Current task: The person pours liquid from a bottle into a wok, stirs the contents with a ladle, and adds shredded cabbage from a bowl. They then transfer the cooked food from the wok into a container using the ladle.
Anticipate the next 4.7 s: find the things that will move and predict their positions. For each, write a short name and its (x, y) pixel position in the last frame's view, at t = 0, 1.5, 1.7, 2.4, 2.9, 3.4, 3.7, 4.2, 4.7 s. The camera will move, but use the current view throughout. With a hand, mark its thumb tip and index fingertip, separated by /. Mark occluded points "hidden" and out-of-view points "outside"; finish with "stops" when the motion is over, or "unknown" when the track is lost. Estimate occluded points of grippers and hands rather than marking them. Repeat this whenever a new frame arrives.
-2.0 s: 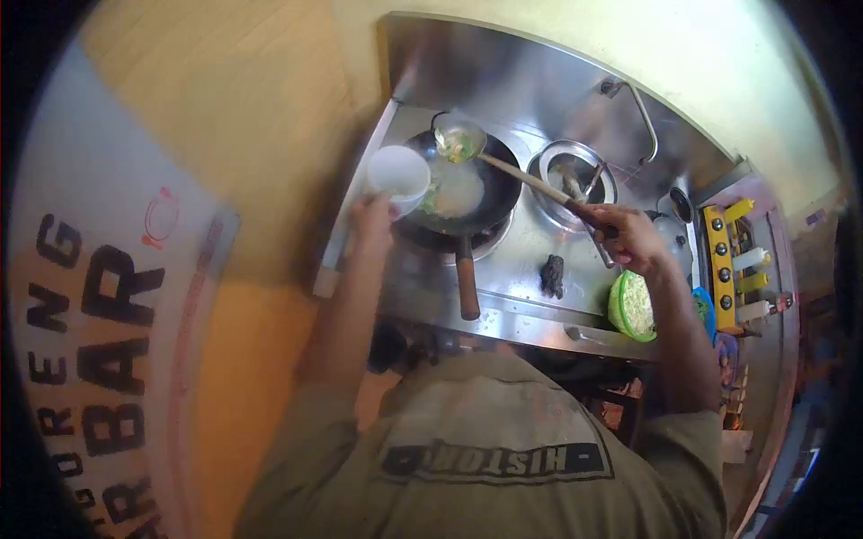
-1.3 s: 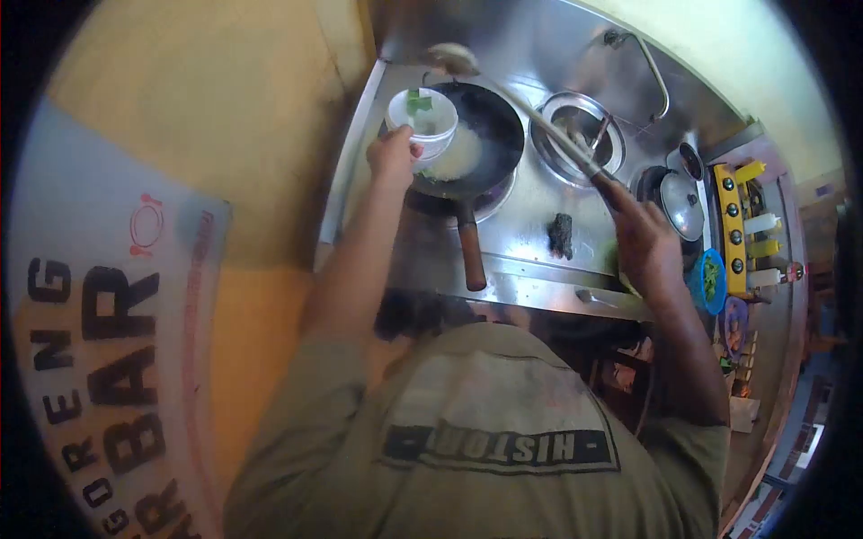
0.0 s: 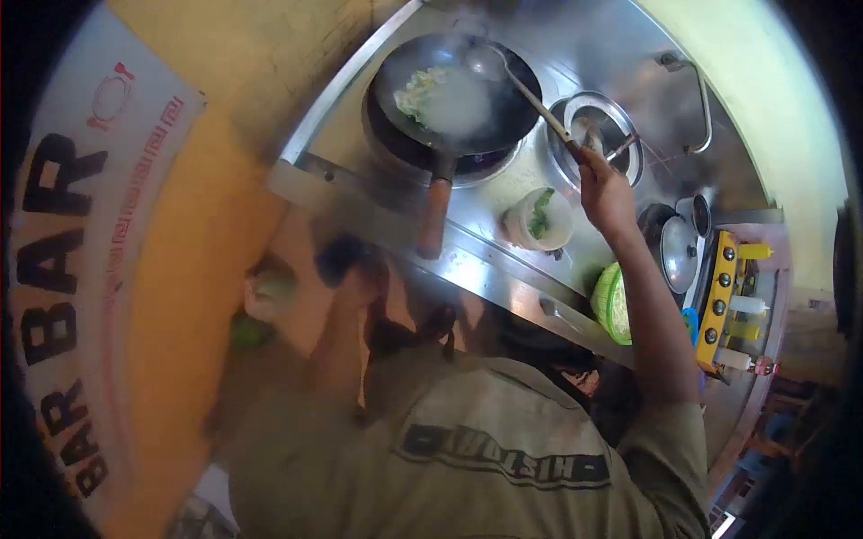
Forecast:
long metal ladle with wooden grip: (529, 97) (504, 98) (508, 113) (489, 137) (552, 115) (628, 71) (619, 62) (548, 86) (504, 92)
white plastic container: (539, 220) (539, 220) (539, 220) (528, 233) (550, 217) (528, 110) (465, 55) (441, 53) (367, 38)
left hand: (362, 252)/(382, 258) (462, 203)/(455, 210) (458, 204)/(453, 209) (532, 252)/(520, 237) (536, 216)/(519, 208) (510, 113)/(485, 103) (457, 54)/(426, 46) (429, 52)/(402, 47) (346, 41)/(335, 38)
right hand: (585, 166)/(584, 148) (549, 172)/(547, 155) (547, 180)/(545, 165) (542, 188)/(526, 185) (621, 173)/(603, 170) (729, 168)/(703, 154) (729, 158)/(701, 146) (637, 231)/(642, 180) (554, 162)/(549, 140)

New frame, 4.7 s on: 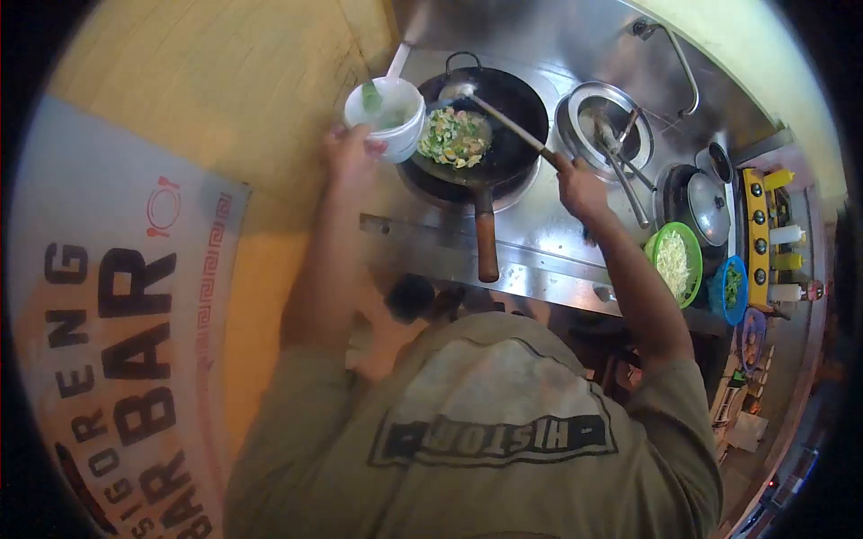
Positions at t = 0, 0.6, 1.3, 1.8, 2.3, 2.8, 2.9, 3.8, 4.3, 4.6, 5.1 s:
black wok with wooden handle: (479, 129) (479, 129) (479, 129) (479, 129) (479, 129) (479, 129) (479, 129) (481, 132) (495, 153) (507, 161) (524, 164)
long metal ladle with wooden grip: (510, 124) (510, 163) (516, 148) (531, 102) (571, 155) (669, 208) (670, 215) (564, 157) (567, 173) (590, 193) (620, 223)
white plastic container: (384, 117) (375, 114) (382, 115) (429, 102) (470, 110) (563, 177) (568, 196) (564, 221) stops
left hand: (366, 122)/(355, 119) (348, 126)/(335, 124) (363, 124)/(345, 122) (416, 104)/(391, 99) (458, 114)/(429, 105) (558, 193)/(533, 184) (563, 208)/(541, 200) (502, 224)/(500, 236) (500, 278)/(496, 276) (508, 296)/(501, 292) (519, 312)/(511, 311)
right hand: (569, 172)/(560, 153) (556, 207)/(548, 196) (586, 191)/(577, 195) (640, 163)/(624, 167) (648, 275)/(649, 236) (714, 322)/(706, 297) (719, 324)/(708, 302) (607, 221)/(611, 197) (613, 228)/(609, 202) (638, 256)/(637, 233) (668, 296)/(672, 273)

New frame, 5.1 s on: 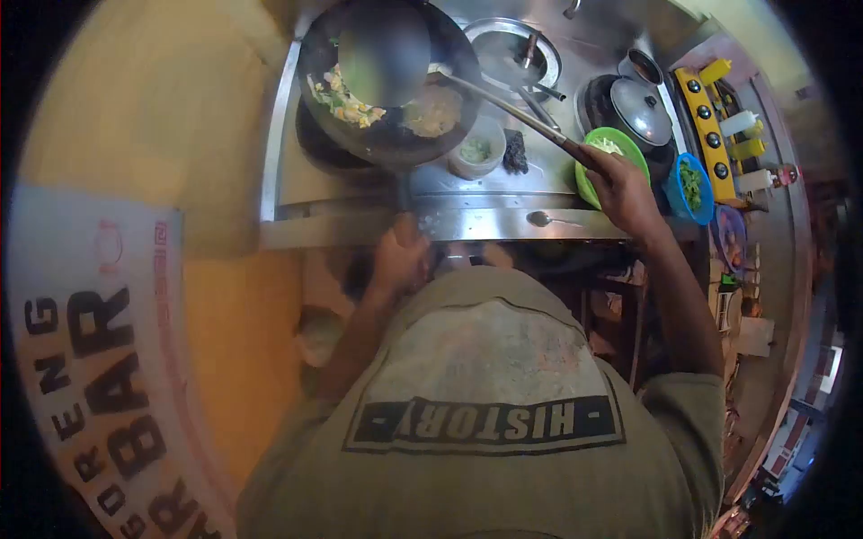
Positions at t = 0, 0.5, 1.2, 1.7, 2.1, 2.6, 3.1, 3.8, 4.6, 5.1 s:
black wok with wooden handle: (388, 84) (395, 93) (412, 89) (422, 82) (427, 79) (428, 78) (427, 78) (426, 74) (433, 73) (436, 68)
long metal ladle with wooden grip: (502, 104) (525, 130) (556, 152) (561, 163) (532, 153) (568, 159) (557, 168) (516, 138) (566, 181) (528, 153)
left hand: (426, 237)/(419, 239) (428, 247)/(417, 242) (438, 241)/(424, 238) (439, 241)/(426, 237) (439, 240)/(427, 233) (438, 242)/(428, 235) (436, 242)/(425, 237) (438, 239)/(424, 235) (438, 236)/(429, 226) (437, 231)/(428, 222)
right hand: (592, 171)/(586, 142) (610, 202)/(606, 173) (633, 232)/(632, 204) (637, 241)/(637, 214) (624, 236)/(615, 209) (643, 249)/(639, 223) (628, 252)/(628, 220) (596, 224)/(585, 192) (630, 266)/(630, 235) (609, 241)/(607, 209)

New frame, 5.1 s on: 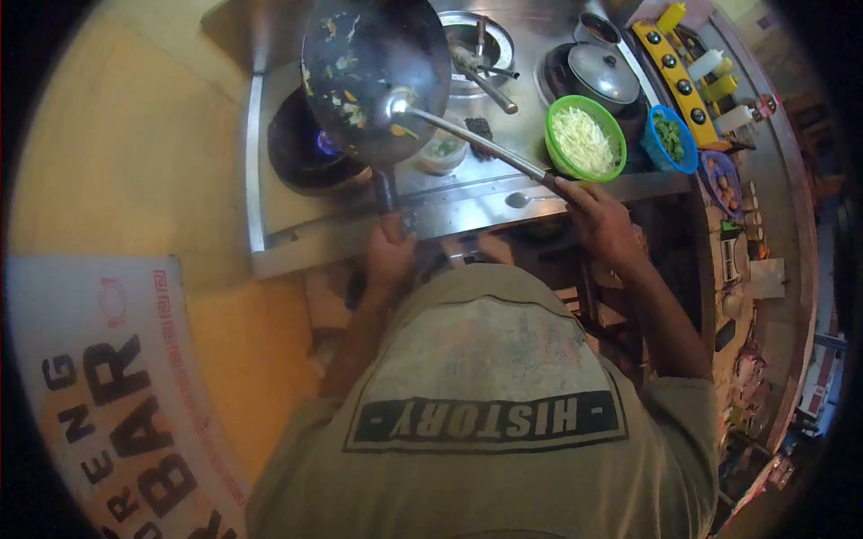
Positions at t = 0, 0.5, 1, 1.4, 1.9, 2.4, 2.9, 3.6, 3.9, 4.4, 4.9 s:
black wok with wooden handle: (375, 81) (379, 76) (375, 78) (383, 76) (384, 73) (372, 74) (372, 68) stops
long metal ladle with wooden grip: (477, 140) (527, 150) (499, 140) (483, 130) (505, 149) (496, 127) (418, 97) (462, 101) (448, 87) (461, 97) (449, 81)
left hand: (412, 232)/(403, 224) (410, 229)/(398, 221) (407, 232)/(395, 222) (411, 233)/(393, 225) (410, 230)/(393, 224) (403, 233)/(386, 226) (401, 232)/(389, 225) (402, 226)/(393, 221) (404, 228)/(395, 225) (396, 230)/(387, 223) (391, 231)/(380, 223)
right hand: (577, 208)/(567, 177) (613, 222)/(603, 194) (578, 210)/(575, 180) (574, 210)/(568, 179) (600, 227)/(589, 199) (579, 208)/(578, 182) (524, 193)/(519, 158) (558, 179)/(550, 150) (529, 167)/(520, 137) (538, 171)/(533, 141) (523, 170)/(522, 138)

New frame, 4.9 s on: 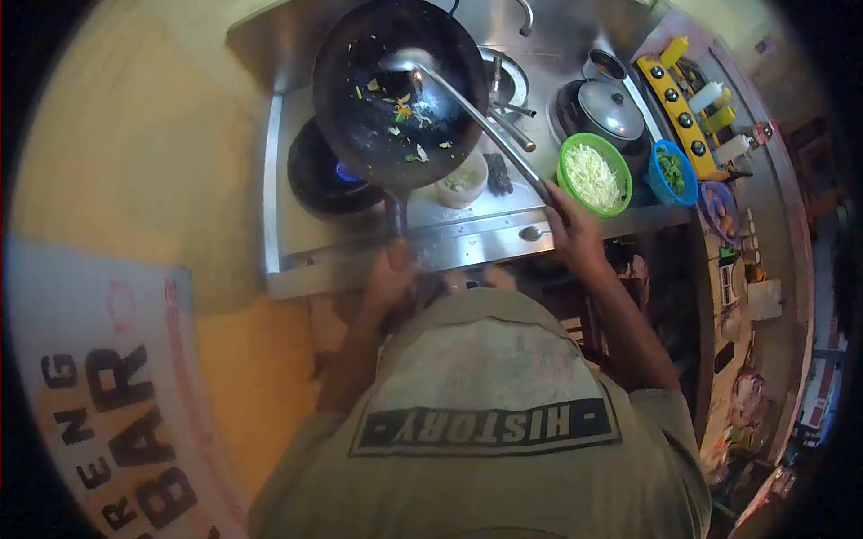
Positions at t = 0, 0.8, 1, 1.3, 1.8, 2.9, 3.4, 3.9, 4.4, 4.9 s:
black wok with wooden handle: (401, 94) (405, 93) (413, 90) (416, 92) (423, 97) (428, 95) (425, 94) (421, 90) stops
long metal ladle with wooden grip: (481, 121) (501, 148) (488, 150) (512, 136) (504, 156) (507, 184) (524, 187) (493, 170) (516, 189) (556, 193)
left hand: (414, 262)/(402, 254) (415, 259)/(401, 250) (416, 259)/(401, 248) (416, 260)/(402, 247) (417, 261)/(401, 249) (416, 256)/(401, 242) (417, 256)/(397, 242) (411, 257)/(400, 245) (415, 256)/(403, 239) (413, 253)/(399, 236)
right hand: (546, 209)/(547, 179) (572, 228)/(566, 200) (571, 233)/(565, 204) (579, 229)/(577, 199) (579, 244)/(576, 213) (584, 267)/(580, 237) (600, 268)/(595, 242) (584, 264)/(580, 233) (603, 273)/(597, 244) (624, 273)/(618, 246)

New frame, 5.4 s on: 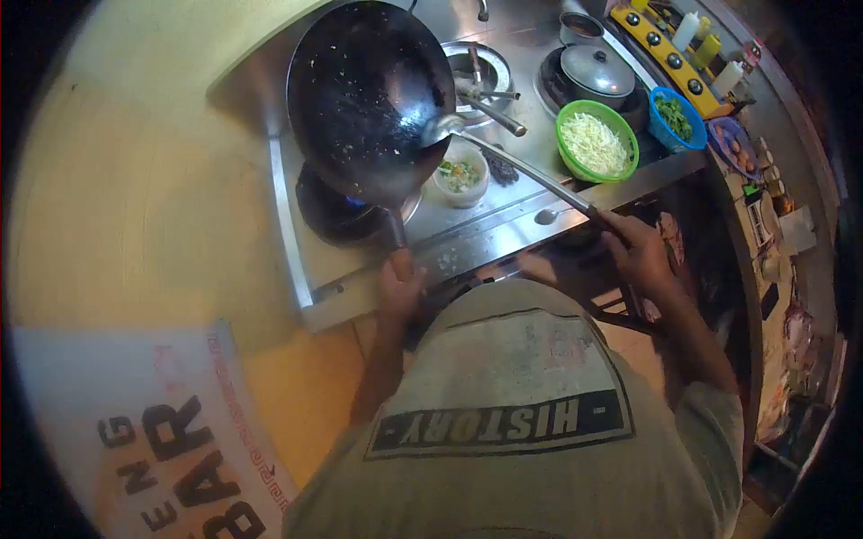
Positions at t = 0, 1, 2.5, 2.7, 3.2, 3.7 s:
black wok with wooden handle: (371, 102) (374, 108) (325, 173) (328, 175) (325, 172) (324, 169)
long metal ladle with wooden grip: (519, 164) (525, 181) (351, 192) (354, 204) (345, 207) (349, 199)
left hand: (421, 265)/(409, 259) (416, 267)/(403, 260) (351, 261)/(354, 263) (356, 260)/(358, 264) (356, 259)/(358, 264) (359, 248)/(351, 244)
right hand: (603, 228)/(595, 201) (617, 239)/(603, 216) (408, 223)/(405, 220) (400, 229)/(396, 232) (385, 238)/(385, 249) (417, 203)/(424, 204)

